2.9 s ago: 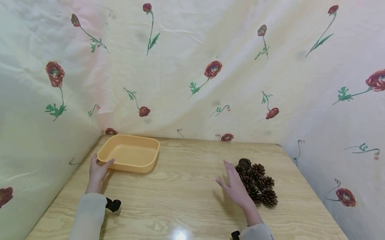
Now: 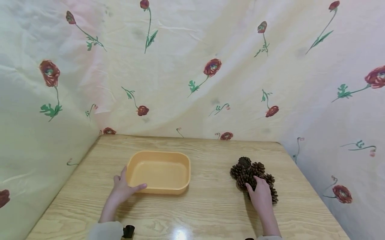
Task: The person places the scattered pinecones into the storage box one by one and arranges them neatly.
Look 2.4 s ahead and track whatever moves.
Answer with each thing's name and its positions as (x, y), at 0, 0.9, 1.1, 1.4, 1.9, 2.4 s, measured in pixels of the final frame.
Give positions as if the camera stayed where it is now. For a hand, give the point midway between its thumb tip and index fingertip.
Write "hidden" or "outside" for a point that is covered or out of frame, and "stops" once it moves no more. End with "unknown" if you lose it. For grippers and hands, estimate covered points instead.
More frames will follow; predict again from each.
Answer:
orange plastic storage box: (158, 173) (172, 177) (174, 178) (179, 180) stops
left hand: (145, 176) (157, 181) (160, 182) (165, 184) (164, 186) (159, 183)

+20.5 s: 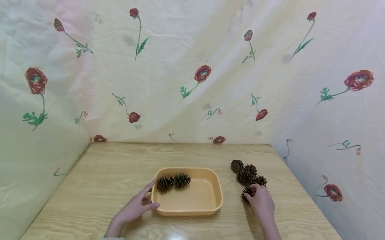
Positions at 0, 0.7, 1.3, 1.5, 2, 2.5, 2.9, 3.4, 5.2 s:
brown pinecone: (248, 195) (246, 190) (241, 183) (238, 182) (224, 178) (213, 178) (208, 178) (202, 179) hidden
right hand: (257, 191) (256, 188) (253, 180) (249, 178) (236, 176) (225, 175) (219, 175) (212, 176) unknown

